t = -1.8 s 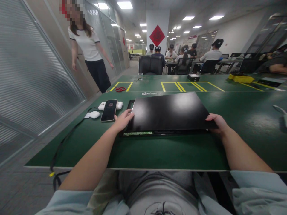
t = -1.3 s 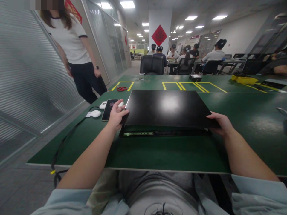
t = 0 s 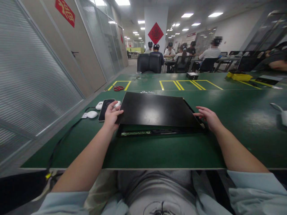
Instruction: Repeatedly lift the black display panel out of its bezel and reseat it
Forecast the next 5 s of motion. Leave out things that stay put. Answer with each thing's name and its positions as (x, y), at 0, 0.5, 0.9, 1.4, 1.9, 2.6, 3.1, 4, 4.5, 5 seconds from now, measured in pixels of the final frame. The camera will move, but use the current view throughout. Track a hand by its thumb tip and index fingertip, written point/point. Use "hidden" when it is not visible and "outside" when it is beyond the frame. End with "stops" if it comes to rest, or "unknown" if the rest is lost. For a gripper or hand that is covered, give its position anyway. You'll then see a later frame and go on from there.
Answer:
left hand: (124, 112)/(117, 102) (125, 113)/(119, 104) (127, 113)/(121, 105) (128, 114)/(123, 106) (128, 114)/(124, 107) (129, 115)/(127, 108) (128, 112)/(126, 107) (129, 114)/(125, 108) (129, 115)/(125, 107) (129, 114)/(124, 109)
right hand: (197, 110)/(195, 108) (196, 110)/(194, 109) (197, 110)/(195, 109) (196, 112)/(194, 110) (195, 112)/(193, 110) (197, 111)/(194, 108) (196, 111)/(193, 109) (196, 111)/(193, 112) (194, 114)/(192, 112) (192, 118)/(191, 115)

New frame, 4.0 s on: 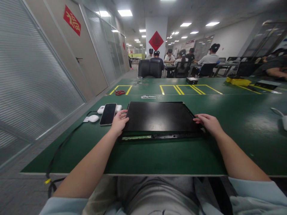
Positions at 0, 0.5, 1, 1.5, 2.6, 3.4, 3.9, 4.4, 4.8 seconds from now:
black display panel: (159, 116) (158, 116) (158, 117) (156, 119) (156, 120) (159, 118) stops
left hand: (130, 119)/(127, 112) (130, 119)/(127, 112) (130, 118)/(125, 113) (130, 119)/(127, 115) (127, 119)/(126, 121) (129, 121)/(129, 118) (130, 120)/(126, 117) (129, 121)/(127, 117) (130, 122)/(129, 118)
right hand: (196, 116)/(194, 116) (195, 119)/(193, 117) (192, 122)/(191, 119) (193, 124)/(192, 121) (196, 122)/(193, 122) (194, 120)/(191, 119) stops

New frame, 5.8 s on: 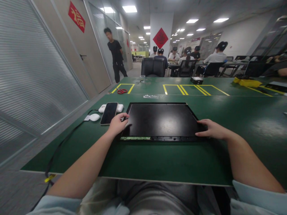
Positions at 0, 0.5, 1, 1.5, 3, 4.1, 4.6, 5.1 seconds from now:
left hand: (128, 120)/(129, 118) (128, 122)/(129, 119) (129, 122)/(130, 121) (133, 125)/(132, 119) (133, 135)/(135, 120) (132, 134)/(135, 123) stops
right hand: (195, 133)/(195, 123) (196, 136)/(195, 122) (195, 136)/(195, 122) (196, 138)/(194, 120) (193, 128)/(194, 120) (195, 125)/(195, 121) stops

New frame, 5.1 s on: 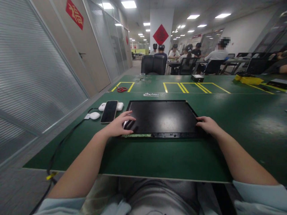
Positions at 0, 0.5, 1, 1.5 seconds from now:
left hand: (133, 132)/(135, 121) (128, 121)/(128, 113) (124, 122)/(129, 113) (128, 116)/(124, 110)
right hand: (196, 124)/(195, 120) (203, 122)/(199, 119) (201, 122)/(198, 119) (200, 123)/(198, 120)

